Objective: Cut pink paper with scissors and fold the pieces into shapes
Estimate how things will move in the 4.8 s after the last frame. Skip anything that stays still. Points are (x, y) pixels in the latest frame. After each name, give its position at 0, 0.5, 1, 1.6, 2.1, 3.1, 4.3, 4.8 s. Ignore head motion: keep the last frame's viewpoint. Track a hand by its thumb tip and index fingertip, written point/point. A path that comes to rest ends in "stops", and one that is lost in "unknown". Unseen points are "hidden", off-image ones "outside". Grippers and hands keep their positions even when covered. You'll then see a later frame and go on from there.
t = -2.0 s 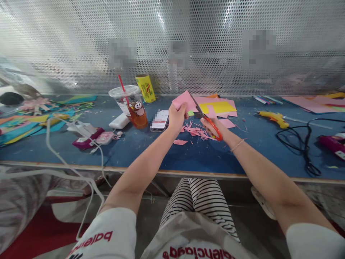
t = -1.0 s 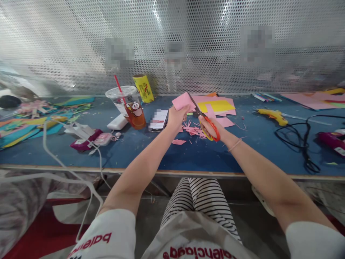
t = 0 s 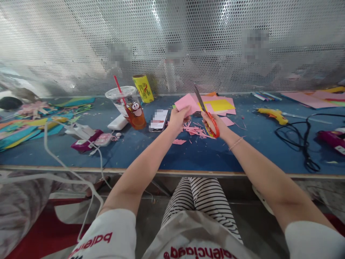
scissors with red and yellow handles: (206, 114) (215, 105) (216, 103) (221, 102) (214, 124) (214, 127) stops
small pink paper piece: (188, 104) (198, 111) (198, 114) (199, 113) (197, 112) (193, 112) (199, 116) (199, 116)
left hand: (192, 106)/(189, 108) (198, 114)/(196, 114) (191, 113)/(190, 113) (192, 114)/(193, 113) (194, 119)/(194, 115) (194, 115)/(192, 113) (200, 118)/(197, 112) (199, 118)/(197, 113)
right hand: (201, 112)/(205, 122) (205, 115)/(210, 113) (207, 114)/(211, 112) (209, 113)/(214, 111) (214, 124)/(217, 126) (210, 122)/(213, 120) (204, 114)/(201, 111) (204, 115)/(202, 112)

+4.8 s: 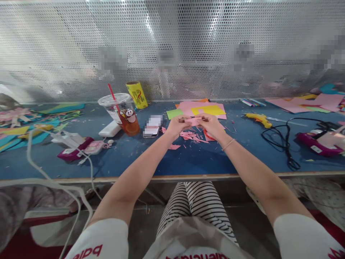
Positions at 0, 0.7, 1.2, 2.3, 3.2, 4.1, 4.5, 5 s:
left hand: (192, 124)/(190, 119) (193, 124)/(189, 119) (193, 124)/(191, 118) (195, 122)/(193, 121) (195, 121)/(193, 121) (195, 124)/(194, 127) (195, 126)/(190, 127) (191, 120)/(186, 121)
right hand: (196, 121)/(195, 118) (196, 122)/(195, 118) (196, 122)/(196, 117) (197, 121)/(195, 120) (197, 120)/(196, 120) (196, 123)/(194, 124) (198, 121)/(198, 122) (204, 113)/(205, 116)

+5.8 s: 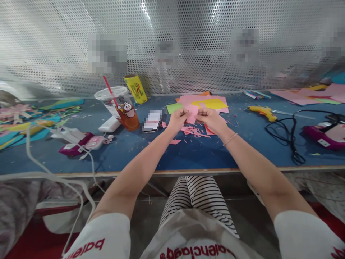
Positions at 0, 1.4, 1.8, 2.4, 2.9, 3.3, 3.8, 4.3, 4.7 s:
left hand: (192, 113)/(189, 117) (191, 116)/(193, 111) (191, 116)/(192, 112) (188, 116)/(190, 114) (192, 115)/(191, 110) (192, 112)/(190, 112) (192, 111)/(189, 113) (193, 113)/(190, 113) (196, 115)/(193, 115)
right hand: (194, 118)/(195, 116) (197, 117)/(197, 114) (197, 118)/(199, 116) (201, 114)/(200, 112) (197, 114)/(198, 108) (197, 113)/(199, 109) (197, 114)/(199, 108) (196, 115)/(196, 110) (196, 114)/(196, 115)

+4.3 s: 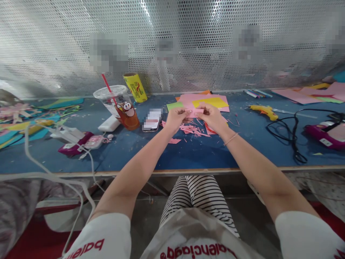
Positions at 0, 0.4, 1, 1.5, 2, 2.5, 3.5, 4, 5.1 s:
scissors with red and yellow handles: (209, 127) (209, 127) (209, 127) (209, 127) (209, 127) (209, 127) (197, 115) (193, 117) (194, 116)
small pink paper piece: (195, 113) (195, 116) (196, 116) (192, 109) (192, 108) (187, 107) (174, 102) stops
left hand: (193, 112)/(190, 112) (196, 114)/(193, 114) (192, 113)/(191, 117) (187, 107)/(185, 111) (187, 105)/(187, 112) (192, 112)/(190, 109) (181, 102)/(180, 103) (184, 104)/(182, 104) (185, 105)/(183, 104)
right hand: (196, 114)/(197, 109) (197, 113)/(196, 114) (198, 112)/(199, 114) (209, 103)/(209, 104) (202, 108)/(201, 107) (203, 110)/(199, 100) (193, 118)/(196, 120) (189, 120)/(195, 125) (191, 118)/(195, 124)

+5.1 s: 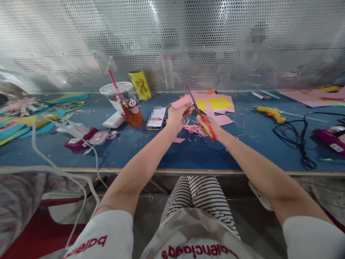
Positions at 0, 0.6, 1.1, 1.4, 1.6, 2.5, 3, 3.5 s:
scissors with red and yellow handles: (201, 115) (202, 113) (222, 103) (223, 101) (218, 101) (210, 105) (210, 105) (200, 115)
small pink paper piece: (182, 102) (183, 102) (196, 112) (198, 111) (198, 115) (196, 111) (198, 112) (185, 101)
left hand: (191, 103)/(189, 103) (190, 104)/(189, 103) (197, 116)/(201, 106) (195, 109)/(196, 102) (194, 107)/(194, 108) (200, 110)/(199, 109) (201, 112)/(198, 114) (187, 101)/(187, 105)
right hand: (196, 117)/(200, 123) (197, 113)/(203, 122) (202, 110)/(210, 112) (203, 111)/(211, 111) (202, 113)/(210, 111) (199, 114)/(207, 113) (201, 115)/(207, 112) (195, 118)/(199, 123)

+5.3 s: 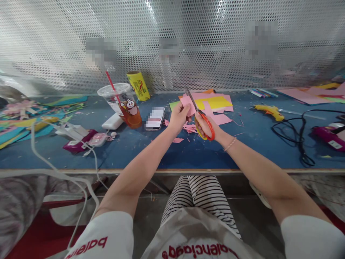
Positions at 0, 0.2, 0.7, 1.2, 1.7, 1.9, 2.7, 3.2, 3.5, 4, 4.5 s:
small pink paper piece: (188, 104) (189, 105) (189, 103) (197, 108) (198, 111) (198, 111) (196, 111) (198, 112) (199, 113) stops
left hand: (191, 104)/(191, 108) (192, 104)/(191, 108) (189, 105)/(189, 107) (200, 114)/(197, 116) (200, 119)/(195, 117) (194, 115)/(193, 114) (197, 114)/(196, 111) (196, 115)/(196, 112) (191, 114)/(194, 112) (197, 112)/(195, 111) (198, 113)/(196, 114)

